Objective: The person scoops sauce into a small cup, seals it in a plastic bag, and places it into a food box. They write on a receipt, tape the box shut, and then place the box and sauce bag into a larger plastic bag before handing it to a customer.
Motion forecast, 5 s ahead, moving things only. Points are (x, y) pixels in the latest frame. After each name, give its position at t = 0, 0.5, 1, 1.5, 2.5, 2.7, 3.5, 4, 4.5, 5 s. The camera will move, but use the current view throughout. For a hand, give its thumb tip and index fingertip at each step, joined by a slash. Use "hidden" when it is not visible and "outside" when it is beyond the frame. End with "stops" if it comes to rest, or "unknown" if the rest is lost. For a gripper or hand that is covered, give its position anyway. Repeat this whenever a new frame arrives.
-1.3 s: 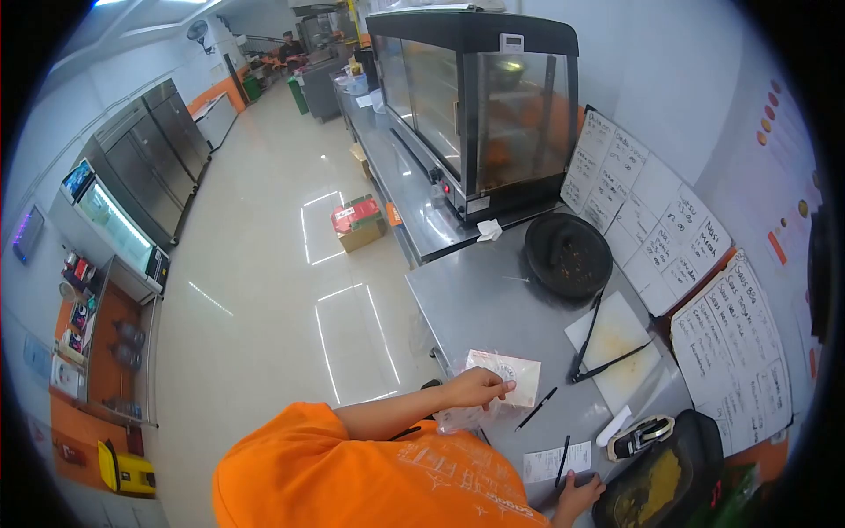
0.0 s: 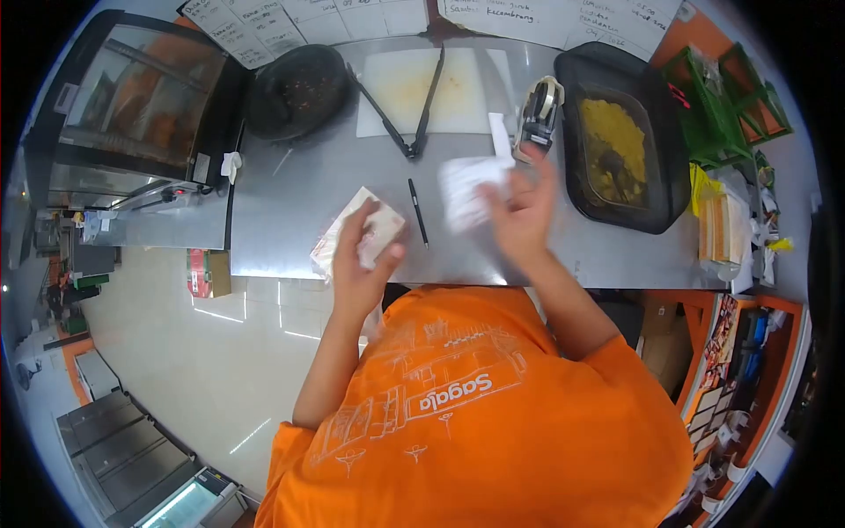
food box in clear plastic bag: (358, 235) (350, 236) (350, 236) (350, 236) (350, 236) (350, 236) (350, 249) (352, 248) (352, 246) (354, 253)
white paper receipt: (474, 191) (408, 230) (409, 238) (412, 238) (414, 242) (410, 245) (393, 250) (395, 241) (373, 234) (362, 233)
left hand: (397, 237)/(382, 212) (404, 230)/(401, 224) (405, 233)/(404, 225) (407, 232)/(406, 223) (410, 237)/(411, 224) (408, 239)/(411, 229) (330, 251)/(334, 232) (347, 239)/(345, 235) stops
right hand: (487, 189)/(520, 152) (523, 142)/(537, 137) (551, 123)/(542, 131) (527, 144)/(531, 150) (408, 216)/(404, 214) (400, 222)/(400, 207) (362, 241)/(362, 236) (354, 235)/(354, 229) (351, 236)/(341, 227) (349, 233)/(332, 223)

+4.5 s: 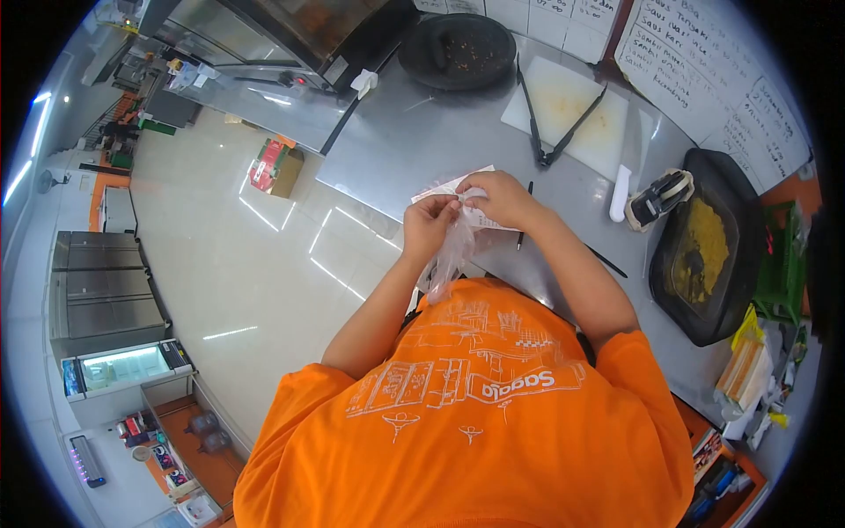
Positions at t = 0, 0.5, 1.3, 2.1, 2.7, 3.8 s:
white paper receipt: (483, 211) (476, 205) (474, 201) (473, 199) (470, 195) (490, 199)
left hand: (456, 200)/(456, 197) (458, 203)/(457, 199) (458, 200)/(444, 189) (461, 205)/(461, 199) (465, 207)/(463, 203) (438, 182)/(438, 174)
right hand: (468, 202)/(462, 189) (469, 198)/(458, 181) (466, 200)/(465, 193) (470, 201)/(466, 190) (471, 203)/(457, 169) (460, 257)/(458, 221)

